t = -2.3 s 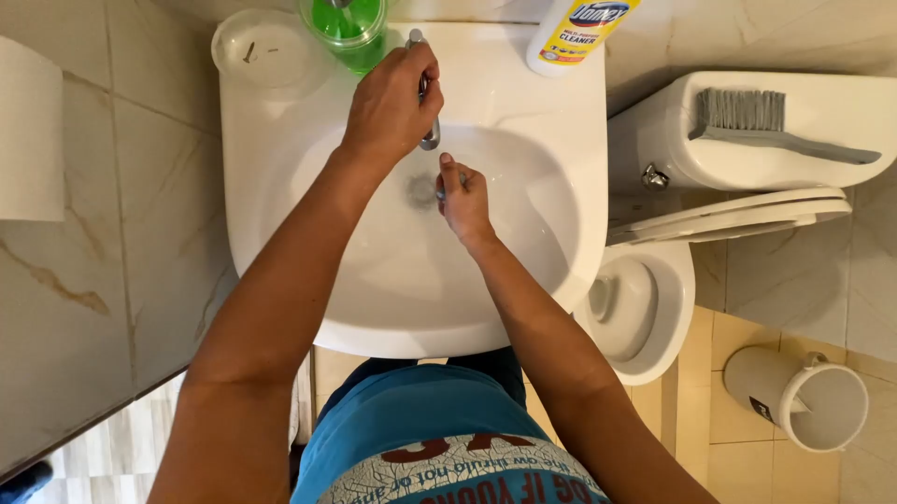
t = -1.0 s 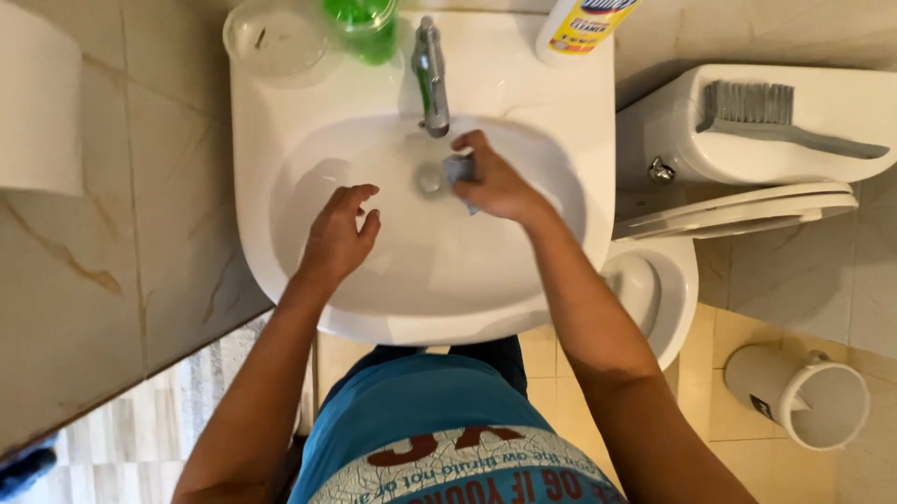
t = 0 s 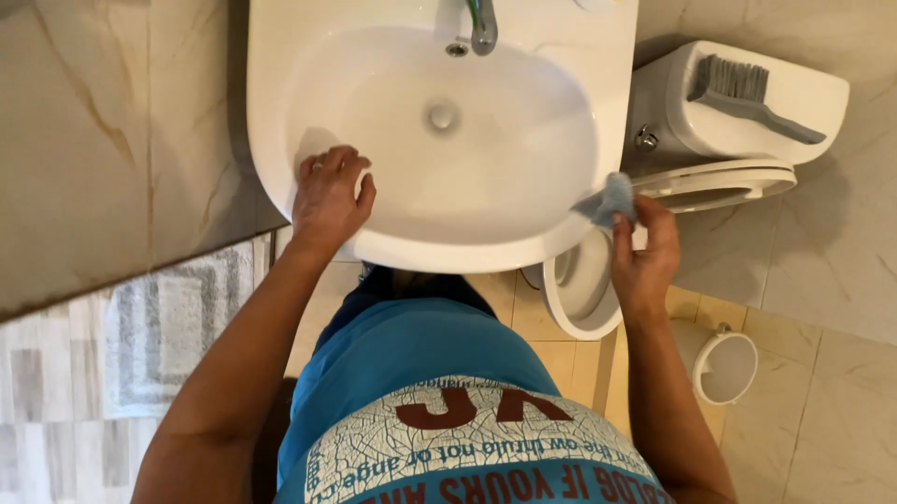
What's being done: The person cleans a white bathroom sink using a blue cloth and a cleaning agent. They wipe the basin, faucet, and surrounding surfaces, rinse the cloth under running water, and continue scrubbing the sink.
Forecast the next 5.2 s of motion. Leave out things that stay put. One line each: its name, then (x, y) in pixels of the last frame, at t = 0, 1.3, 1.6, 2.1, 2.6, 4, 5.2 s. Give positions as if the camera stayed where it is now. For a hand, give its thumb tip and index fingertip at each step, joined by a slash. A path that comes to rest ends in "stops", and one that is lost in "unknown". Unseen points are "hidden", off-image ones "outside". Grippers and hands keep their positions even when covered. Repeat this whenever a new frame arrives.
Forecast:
blue cloth: (607, 203) hidden (267, 55) (359, 240) (595, 170) (347, 5) (462, 30)
left hand: (370, 177)/(368, 165) (316, 158)/(324, 138) (265, 160)/(276, 143) (361, 179)/(364, 170) (390, 197)/(390, 189) (380, 189)/(379, 186) (382, 189)/(380, 186)
right hand: (619, 217)/(635, 201) (309, 232)/(307, 212) (261, 77)/(294, 29) (360, 255)/(361, 221) (573, 196)/(602, 155) (355, 37)/(320, 17) (442, 53)/(449, 12)

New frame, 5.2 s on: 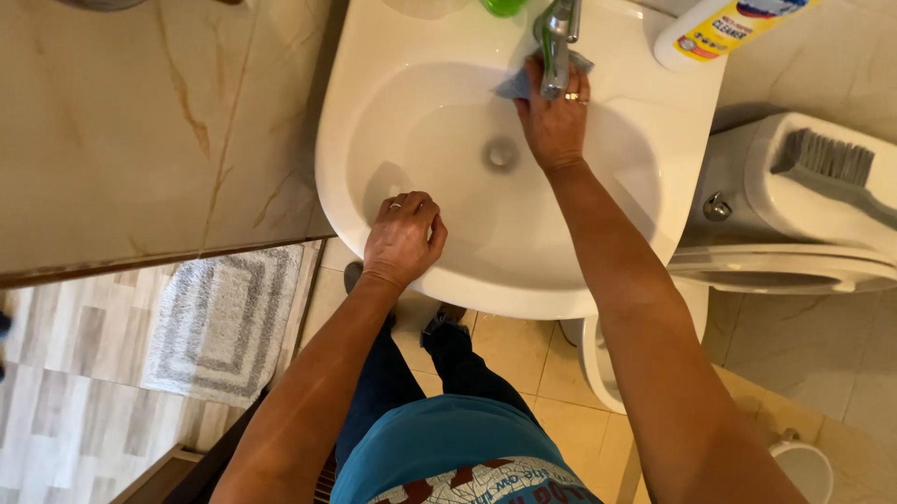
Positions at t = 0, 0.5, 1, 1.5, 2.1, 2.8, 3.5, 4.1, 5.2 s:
blue cloth: (540, 77) (629, 100) (592, 280) (593, 281) (522, 303) (375, 91) (560, 280) (686, 180) (466, 105)
left hand: (434, 218)/(432, 214) (433, 218)/(432, 218) (434, 218)/(433, 219) (435, 217)/(431, 219) (443, 221)/(437, 216) (307, 146)/(324, 140) (460, 214)/(467, 187) (440, 219)/(445, 195) (411, 189)/(417, 173)
right hand: (516, 96)/(530, 59) (609, 133)/(616, 90) (570, 301)/(577, 285) (577, 298)/(577, 281) (523, 314)/(514, 291) (351, 110)/(394, 90) (550, 278)/(564, 279) (654, 212)/(672, 172) (473, 120)/(465, 87)

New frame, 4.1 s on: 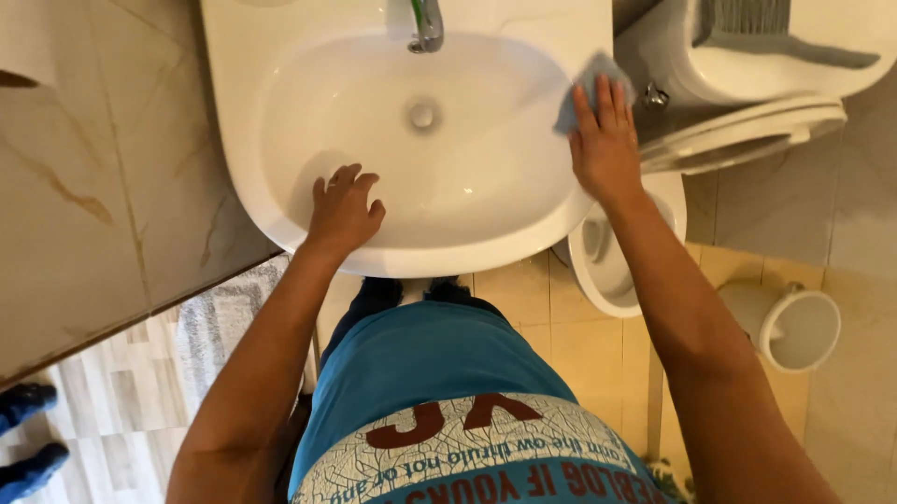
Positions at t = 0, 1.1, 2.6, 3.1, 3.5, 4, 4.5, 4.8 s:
blue cloth: (594, 91) (344, 91) (583, 49) outside (489, 6) outside (589, 4) (577, 79)
left hand: (376, 204)/(374, 178) (324, 190)/(322, 174) outside outside outside outside outside outside
right hand: (574, 132)/(578, 87) (359, 103)/(335, 75) (555, 86)/(586, 35) outside (502, 34)/outside (492, 26)/(482, 3) (586, 40)/(578, 10) (571, 98)/(561, 84)

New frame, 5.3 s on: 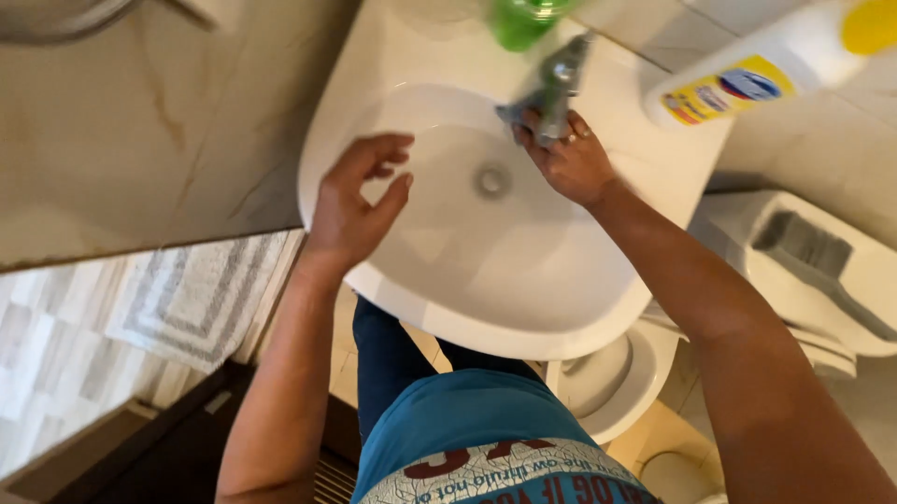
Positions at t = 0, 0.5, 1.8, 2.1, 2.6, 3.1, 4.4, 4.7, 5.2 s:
blue cloth: (527, 111) (451, 74) (390, 100) (361, 125) (542, 304) (499, 265) (520, 156) (521, 155) (526, 142)
left hand: (411, 177)/(412, 137) (404, 227)/(411, 211) (264, 187)/(282, 179) (316, 184)/(331, 175) (424, 192)/(439, 180) (539, 128)/(581, 95) (511, 103)/(530, 81) (511, 113)/(527, 87) (484, 153)/(491, 152)
right hand: (518, 135)/(518, 128) (461, 119)/(441, 103) (357, 74)/(408, 87) (341, 139)/(369, 124) (524, 311)/(531, 310) (500, 259)/(502, 262) (509, 145)/(515, 123) (538, 126)/(512, 126) (542, 104)/(521, 138)

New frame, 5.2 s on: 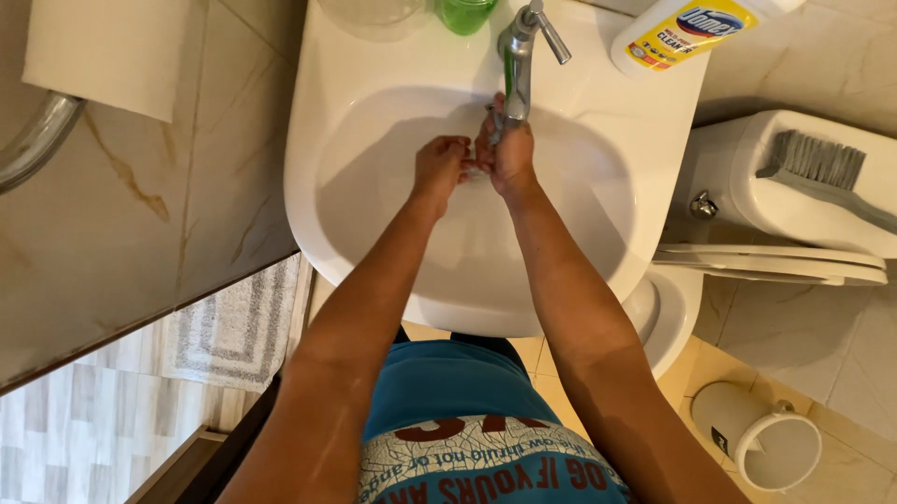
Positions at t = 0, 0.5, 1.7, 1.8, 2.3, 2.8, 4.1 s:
blue cloth: (496, 129) (522, 155) (489, 136) (493, 128) (497, 132) (500, 143) (502, 132)
left hand: (460, 144)/(468, 141) (510, 122)/(514, 130) (477, 134)/(471, 124) (500, 132)/(486, 125) (503, 136)/(493, 120) (499, 139)/(497, 138) (441, 174)/(445, 170)
right hand: (504, 87)/(491, 125) (551, 124)/(519, 124) (503, 125)/(498, 109) (517, 121)/(499, 110) (518, 108)/(484, 111) (504, 100)/(474, 105) (504, 78)/(500, 129)

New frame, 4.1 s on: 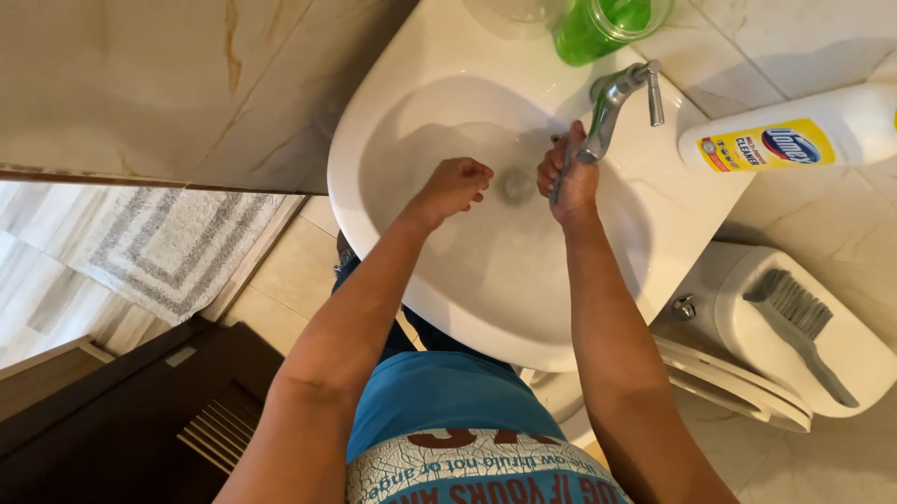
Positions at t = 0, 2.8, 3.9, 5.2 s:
blue cloth: (562, 165) (594, 309) (572, 294) (492, 322)
right hand: (588, 119)/(561, 162) (583, 293)/(579, 325) (551, 296)/(583, 288) (507, 342)/(490, 316)

